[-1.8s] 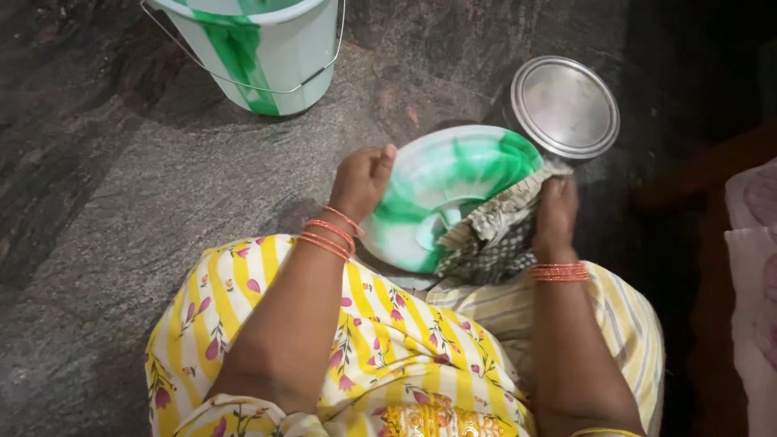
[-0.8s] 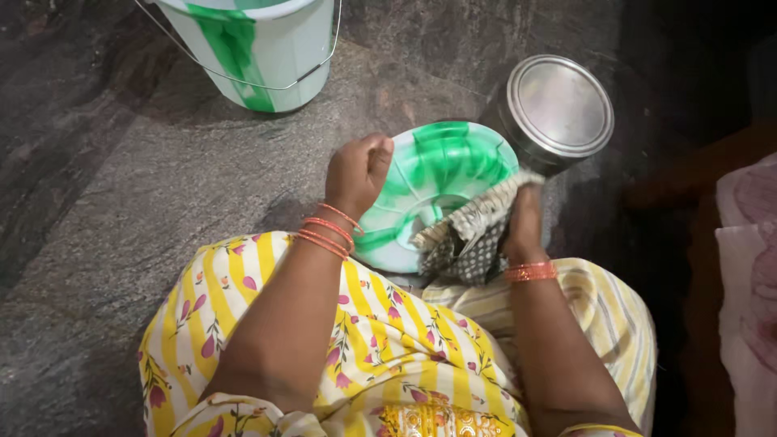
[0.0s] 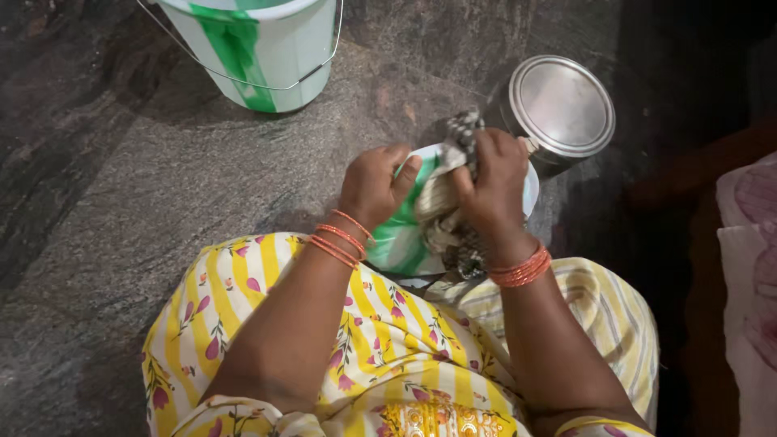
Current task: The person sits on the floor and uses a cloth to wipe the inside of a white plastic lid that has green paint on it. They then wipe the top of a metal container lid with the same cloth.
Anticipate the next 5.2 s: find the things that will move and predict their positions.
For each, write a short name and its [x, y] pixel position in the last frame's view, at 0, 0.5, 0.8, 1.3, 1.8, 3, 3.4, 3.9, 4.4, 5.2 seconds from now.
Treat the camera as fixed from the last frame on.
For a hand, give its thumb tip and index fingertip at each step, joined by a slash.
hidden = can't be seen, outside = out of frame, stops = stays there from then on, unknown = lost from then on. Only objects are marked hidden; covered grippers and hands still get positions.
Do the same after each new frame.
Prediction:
green and white plastic lid: [431, 211] [442, 206] [440, 204] [426, 211] [440, 203] [444, 202] [430, 215] [442, 205] stops
patterned wiping cloth: [453, 194] [489, 219] [483, 221] [442, 198] [480, 219] [486, 226] [446, 199] [475, 224] [481, 211] [474, 232]
left hand: [421, 160]/[406, 164] [409, 154]/[399, 162] [403, 147]/[397, 156] [406, 153]/[402, 162] [404, 149]/[402, 153] [392, 142]/[389, 159] [416, 156]/[402, 162] [405, 145]/[400, 150] [412, 154]/[405, 160] [394, 142]/[387, 159]
right hand: [459, 165]/[471, 132] [528, 163]/[519, 148] [524, 178]/[536, 155] [447, 178]/[461, 148] [528, 178]/[533, 159] [536, 181]/[530, 170] [454, 191]/[460, 147] [523, 179]/[517, 162] [511, 159]/[522, 135] [528, 195]/[517, 191]

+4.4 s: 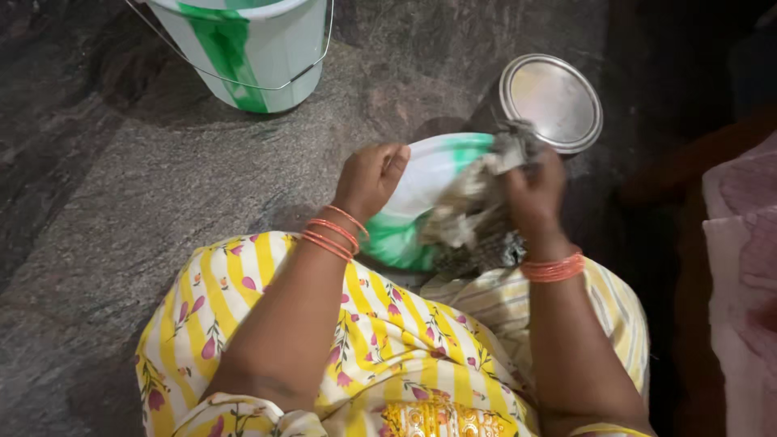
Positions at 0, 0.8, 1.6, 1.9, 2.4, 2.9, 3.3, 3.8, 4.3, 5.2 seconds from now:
green and white plastic lid: [435, 203] [436, 200] [424, 200] [427, 191] [451, 155] [424, 190] [449, 233] [456, 228] stops
patterned wiping cloth: [476, 209] [469, 231] [450, 203] [457, 234] [491, 230] [630, 205] [475, 199] [473, 247] [521, 240] [519, 170]
left hand: [408, 152]/[401, 159] [390, 141]/[383, 158] [405, 153]/[384, 161] [389, 140]/[377, 146] [334, 115]/[348, 125] [355, 137]/[369, 121] [392, 156]/[412, 145] [394, 157]/[408, 147] stops
right hand: [505, 157]/[516, 134] [522, 194]/[510, 190] [459, 172]/[474, 141] [490, 202]/[483, 201] [544, 191]/[525, 175] [688, 181]/[689, 165] [426, 188]/[445, 160] [389, 302]/[399, 286] [480, 302]/[482, 299] [464, 176]/[467, 157]

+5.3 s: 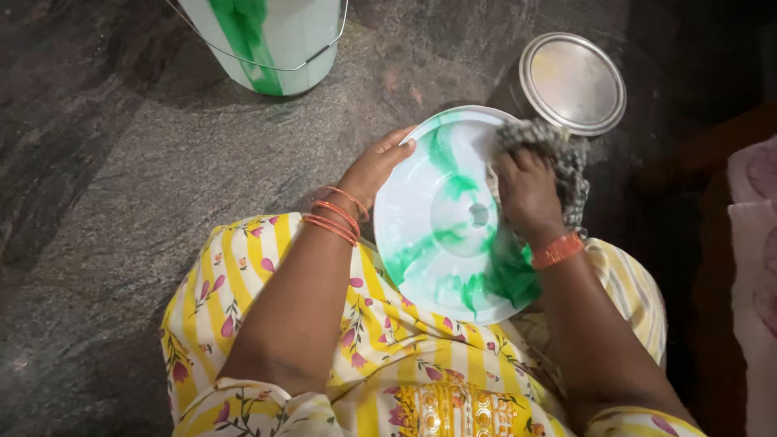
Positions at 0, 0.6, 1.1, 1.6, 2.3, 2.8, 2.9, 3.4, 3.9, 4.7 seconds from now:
patterned wiping cloth: [546, 164] [542, 256] [505, 230] [499, 234] [486, 196] [483, 171] [485, 165] [518, 216] [504, 284] [428, 179]
left hand: [414, 144]/[427, 131] [410, 140]/[426, 129] [412, 139]/[428, 129] [417, 140]/[432, 125] [402, 121]/[440, 125] [408, 129]/[423, 126] [414, 133]/[427, 123] [419, 145]/[431, 127] [405, 130]/[416, 122] [410, 133]/[424, 121]
right hand: [500, 177]/[498, 164] [497, 278]/[503, 260] [463, 256]/[467, 218] [462, 247]/[467, 210] [459, 197]/[456, 155] [448, 158]/[432, 134] [468, 152]/[452, 121] [520, 189]/[535, 169] [503, 275]/[508, 280] [419, 180]/[427, 136]

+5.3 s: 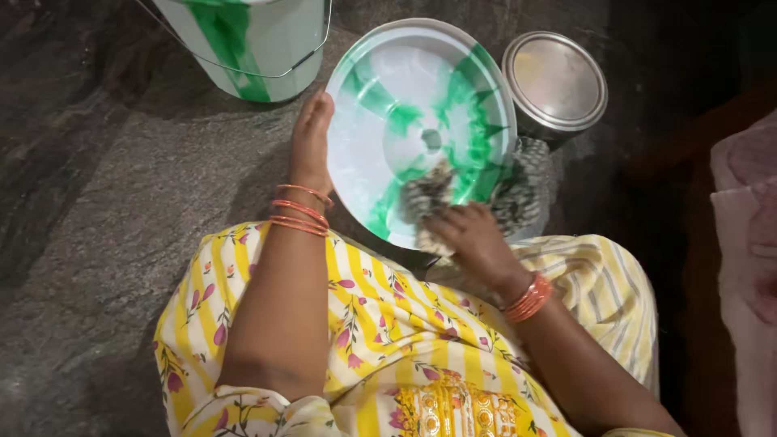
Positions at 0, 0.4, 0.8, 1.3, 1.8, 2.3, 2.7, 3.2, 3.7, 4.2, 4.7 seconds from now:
green and white plastic lid: [421, 135] [431, 125] [448, 121] [398, 109] [389, 115] [393, 140] [419, 144] [424, 157] [430, 154] [422, 170] [433, 163]
patterned wiping cloth: [476, 200] [492, 225] [506, 237] [500, 226] [464, 210] [471, 197] [397, 132] [426, 103] [496, 145] [459, 124] [476, 214]
left hand: [326, 97]/[337, 89] [309, 91]/[344, 85] [322, 100]/[352, 103] [300, 93]/[316, 88] [312, 94]/[332, 108] [338, 104]/[351, 111] [387, 127]/[388, 123] [394, 138]/[397, 142] [396, 132]/[402, 140] [387, 131]/[373, 137] [392, 122]/[376, 126]
right hand: [455, 243]/[423, 219] [489, 218]/[492, 199] [539, 189]/[525, 172] [521, 195]/[531, 177] [435, 235]/[456, 194] [468, 180]/[480, 157] [409, 188]/[403, 144] [416, 171]/[416, 119] [510, 107]/[507, 87] [462, 142]/[469, 101] [506, 167]/[494, 162]

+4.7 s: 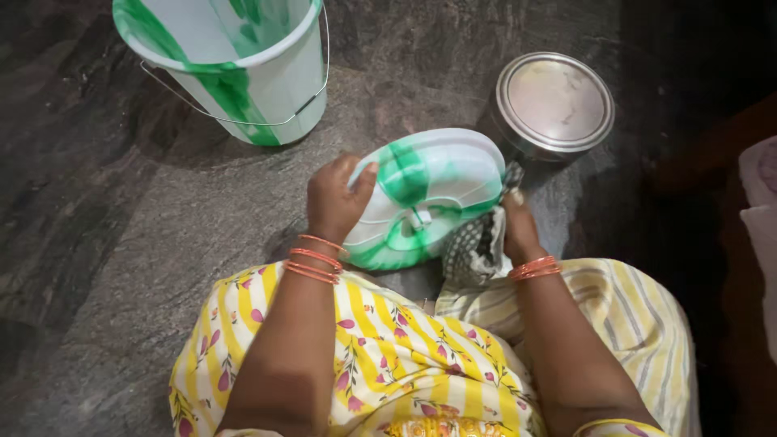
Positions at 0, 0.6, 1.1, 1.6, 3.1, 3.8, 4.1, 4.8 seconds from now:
green and white plastic lid: [422, 200] [187, 238] [172, 271] stops
patterned wiping cloth: [478, 240] [551, 226] [626, 219] [549, 182] [438, 192] [456, 233] [452, 287] [448, 260]
steel container with lid: [549, 112] [549, 112] [549, 112] [530, 127] [425, 209] [419, 219] [425, 223] [425, 225]
left hand: [374, 167]/[360, 171] [239, 217]/[236, 207] [289, 225]/[284, 217] [487, 113]/[460, 97] [367, 182]/[364, 164] [379, 186]/[368, 167] [388, 173]/[372, 143] [401, 164]/[398, 148]
right hand: [505, 191]/[493, 186] [568, 197]/[556, 181] [673, 199]/[665, 187] [577, 153]/[582, 139] [424, 207]/[417, 172] [448, 205]/[460, 182] [453, 286]/[445, 246] [453, 243]/[443, 217]

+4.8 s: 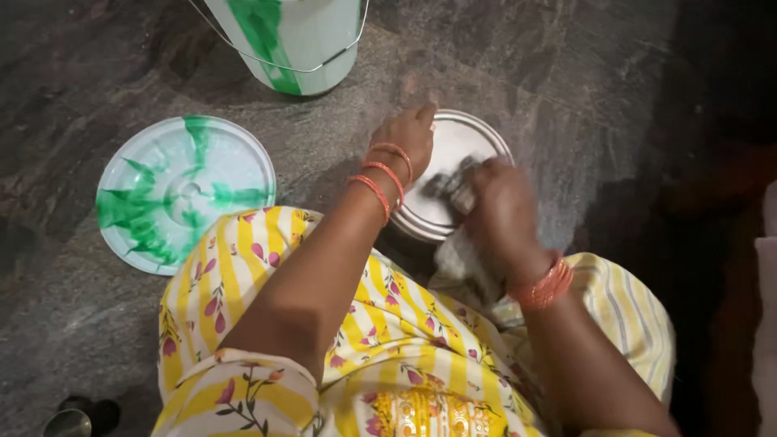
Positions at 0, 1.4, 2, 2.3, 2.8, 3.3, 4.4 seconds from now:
patterned wiping cloth: [464, 225] [461, 228] [450, 228] [456, 221] [487, 217] [486, 217] [486, 193]
left hand: [434, 121]/[433, 105] [425, 117]/[437, 105] [422, 119]/[433, 108] [426, 116]/[436, 106] [419, 121]/[441, 105] [427, 194]/[446, 191] [409, 145]/[406, 118]
right hand: [473, 209]/[467, 181] [471, 211]/[466, 178] [453, 209]/[452, 178] [457, 190]/[460, 165] [500, 195]/[505, 170] [504, 196]/[508, 168] [470, 170]/[495, 137]

